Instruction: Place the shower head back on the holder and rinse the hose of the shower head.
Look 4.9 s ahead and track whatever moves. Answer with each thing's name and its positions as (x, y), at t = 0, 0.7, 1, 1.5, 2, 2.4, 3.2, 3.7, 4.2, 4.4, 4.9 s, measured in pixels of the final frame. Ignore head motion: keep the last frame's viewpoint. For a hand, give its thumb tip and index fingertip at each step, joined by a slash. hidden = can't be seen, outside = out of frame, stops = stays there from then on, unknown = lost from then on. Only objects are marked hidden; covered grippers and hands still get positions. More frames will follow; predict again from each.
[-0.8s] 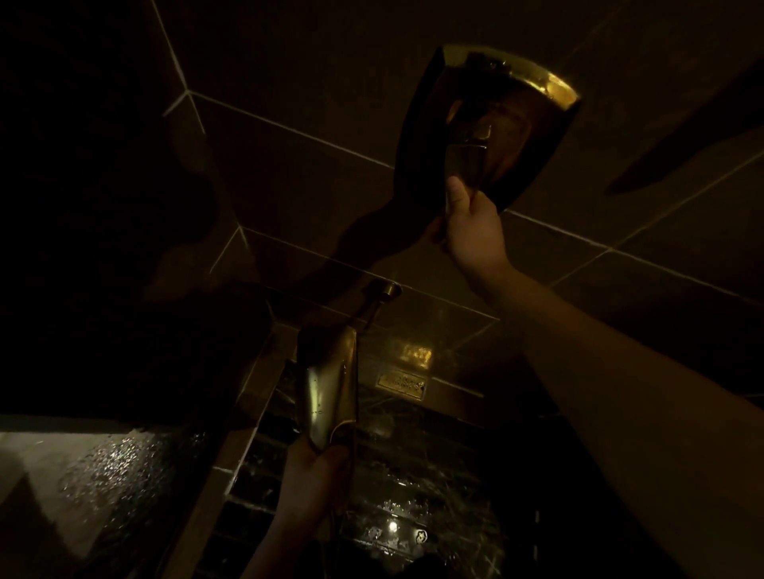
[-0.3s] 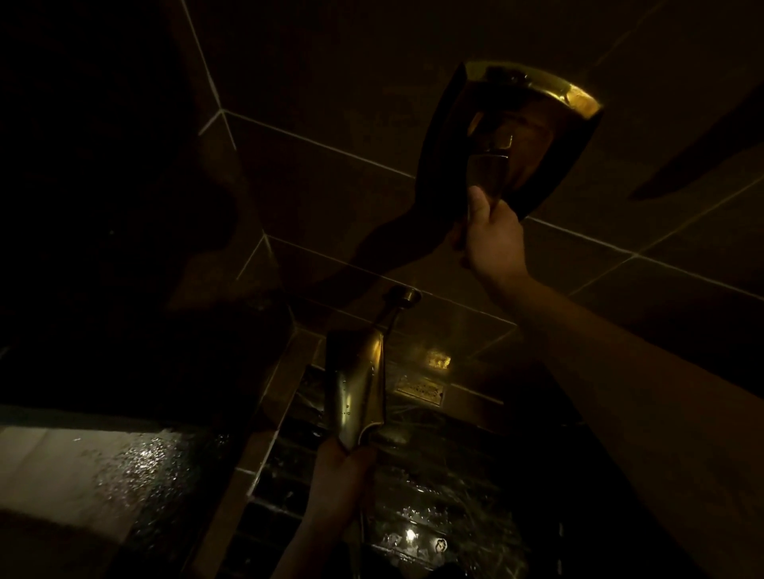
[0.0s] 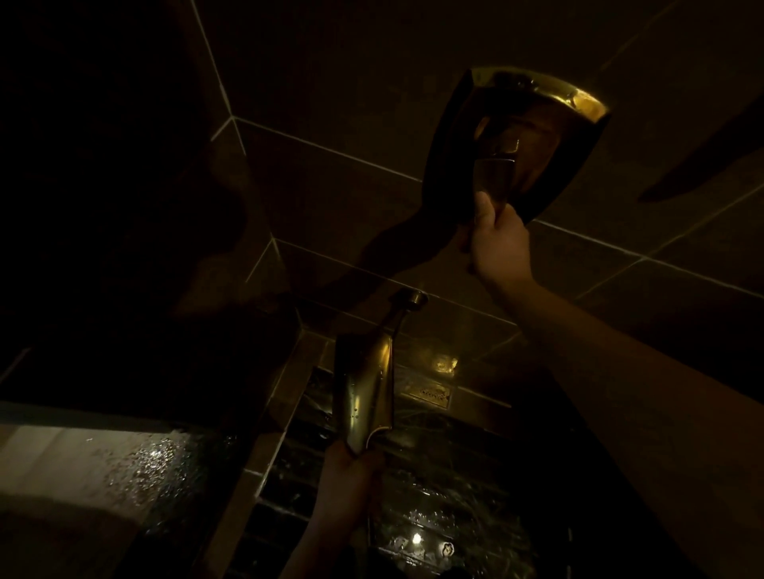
gold handheld shower head: (363, 423) (348, 432) (330, 438) (321, 453) (325, 450) (332, 449) (352, 435) (350, 444) (352, 449) (358, 450) (381, 413)
left hand: (379, 460)/(382, 454) (371, 455)/(372, 459) (357, 461)/(357, 468) (351, 479)/(351, 477) (354, 477)/(355, 475) (362, 471)/(361, 482) (377, 455)/(379, 455) (375, 458)/(373, 459) (375, 476)/(375, 476) (384, 474)/(381, 473) (396, 434)/(403, 436)
right hand: (484, 193)/(474, 209) (483, 197)/(474, 208) (484, 196)/(474, 208) (483, 196)/(473, 213) (486, 201)/(474, 213) (487, 208)/(481, 210) (487, 212)/(478, 222) (487, 214)/(475, 220) (485, 214)/(477, 204) (482, 216)/(477, 201) (471, 271)/(484, 268)

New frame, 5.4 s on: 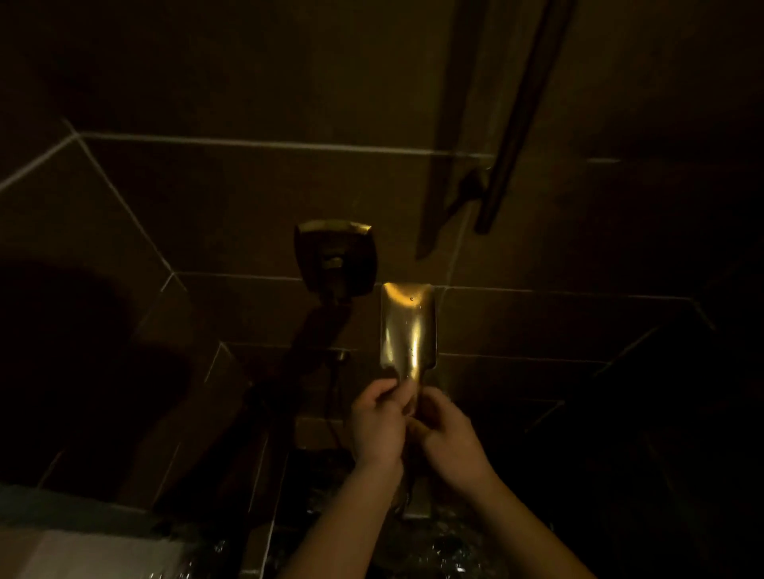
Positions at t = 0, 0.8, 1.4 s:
gold handheld shower head: (408, 356) (744, 65) hidden
left hand: (412, 385)/(409, 381) outside outside
right hand: (403, 422)/(398, 397) (687, 122)/(668, 124) unknown

